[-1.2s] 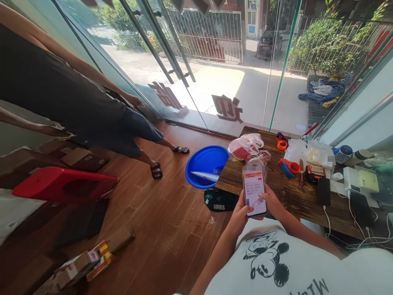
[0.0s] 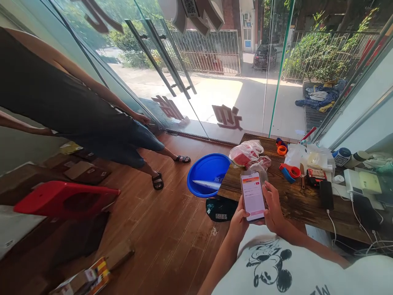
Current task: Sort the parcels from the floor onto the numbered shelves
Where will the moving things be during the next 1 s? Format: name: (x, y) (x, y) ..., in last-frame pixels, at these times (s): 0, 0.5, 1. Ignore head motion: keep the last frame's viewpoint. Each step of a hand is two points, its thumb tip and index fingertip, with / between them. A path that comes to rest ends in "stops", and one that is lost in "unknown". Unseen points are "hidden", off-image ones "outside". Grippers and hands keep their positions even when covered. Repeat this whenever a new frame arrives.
smartphone: (253, 197) (251, 196) (244, 195)
left hand: (249, 215)/(249, 188) (247, 215)/(248, 190) (239, 214)/(240, 190)
right hand: (262, 211)/(260, 188) (260, 210)/(255, 189) (250, 189)/(246, 186)

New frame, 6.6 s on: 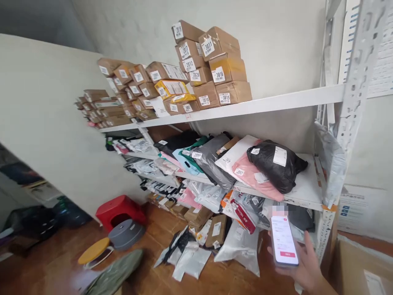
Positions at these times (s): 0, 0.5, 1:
smartphone: (283, 238) (269, 201) (260, 182)
right hand: (303, 230)/(278, 230) (273, 201)/(271, 194) (266, 181)/(262, 177)

